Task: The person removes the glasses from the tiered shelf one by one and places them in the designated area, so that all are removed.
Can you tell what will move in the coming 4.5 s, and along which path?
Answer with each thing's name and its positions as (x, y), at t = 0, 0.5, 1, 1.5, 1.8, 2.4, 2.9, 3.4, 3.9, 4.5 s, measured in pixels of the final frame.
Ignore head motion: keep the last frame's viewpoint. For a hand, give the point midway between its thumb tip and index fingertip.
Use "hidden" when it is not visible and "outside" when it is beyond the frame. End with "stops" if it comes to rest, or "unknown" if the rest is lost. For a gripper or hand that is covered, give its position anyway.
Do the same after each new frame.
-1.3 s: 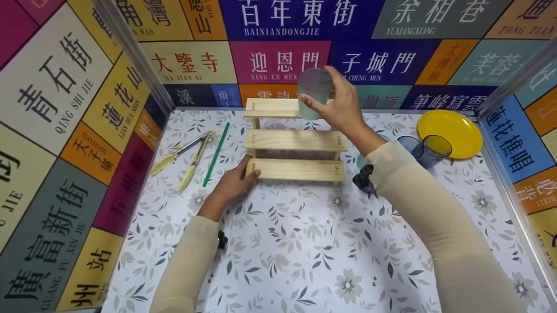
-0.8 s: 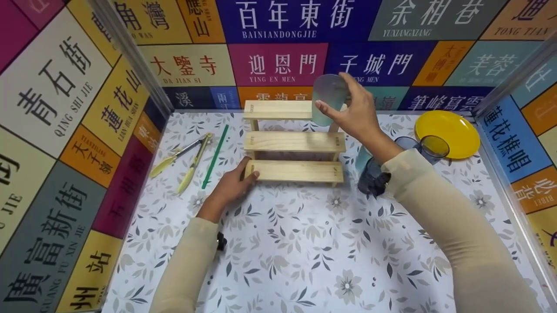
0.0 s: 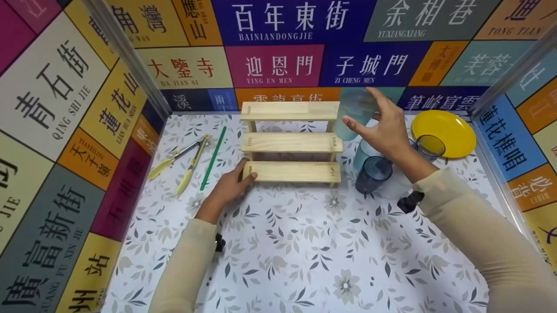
translucent teal plastic cup: (355, 113) (376, 122) (389, 129) (403, 137) (411, 140) (427, 147) (443, 154) (449, 161) (439, 173) (432, 180)
right hand: (359, 100) (380, 109) (395, 116) (407, 123) (417, 128) (435, 134) (451, 141) (457, 149) (447, 162) (439, 169)

